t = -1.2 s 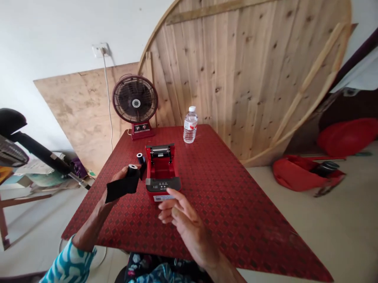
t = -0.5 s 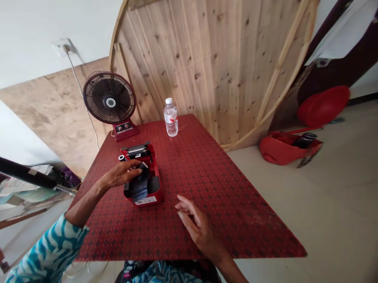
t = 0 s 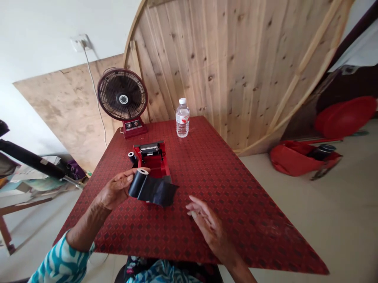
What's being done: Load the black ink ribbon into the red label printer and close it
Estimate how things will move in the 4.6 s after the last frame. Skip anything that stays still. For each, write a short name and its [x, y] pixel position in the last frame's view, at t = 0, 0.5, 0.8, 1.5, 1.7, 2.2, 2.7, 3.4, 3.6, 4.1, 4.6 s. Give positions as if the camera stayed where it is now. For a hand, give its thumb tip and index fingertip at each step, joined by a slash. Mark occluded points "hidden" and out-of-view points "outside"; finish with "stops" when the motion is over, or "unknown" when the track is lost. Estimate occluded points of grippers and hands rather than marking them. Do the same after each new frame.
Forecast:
black ink ribbon roll: [139, 183] [137, 198] [139, 193] [152, 171] [153, 173] [154, 176] [152, 177] hidden hidden hidden hidden
red label printer with black lid: [153, 170] [153, 170] [153, 170] [153, 170] [153, 170] [153, 170] [153, 170] [154, 179] stops
left hand: [134, 177]/[148, 173] [131, 195]/[144, 186] [138, 195]/[144, 186] [154, 175]/[159, 172] [154, 172]/[158, 171] [152, 178]/[155, 181] [153, 194]/[157, 191] [140, 186]/[142, 175] [138, 185]/[142, 176] [137, 180]/[138, 175] [139, 180]/[139, 175]
right hand: [195, 211]/[189, 198] [168, 220]/[164, 195] [146, 223]/[144, 198] [194, 210]/[190, 194] [194, 213]/[190, 199] [193, 214]/[190, 201] [165, 142]/[164, 137] [171, 172]/[166, 160] [171, 174]/[164, 165] [177, 172]/[174, 166] [175, 174]/[170, 169]

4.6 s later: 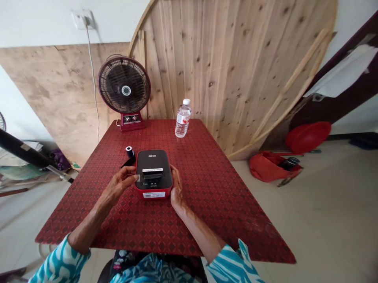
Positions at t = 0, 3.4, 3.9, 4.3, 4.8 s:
black ink ribbon roll: hidden [102, 165] [113, 169] [115, 166] [115, 166]
left hand: [139, 174]/[138, 170] [104, 164]/[100, 157] [117, 169]/[116, 161] [125, 152]/[127, 149] [123, 155]/[123, 150]

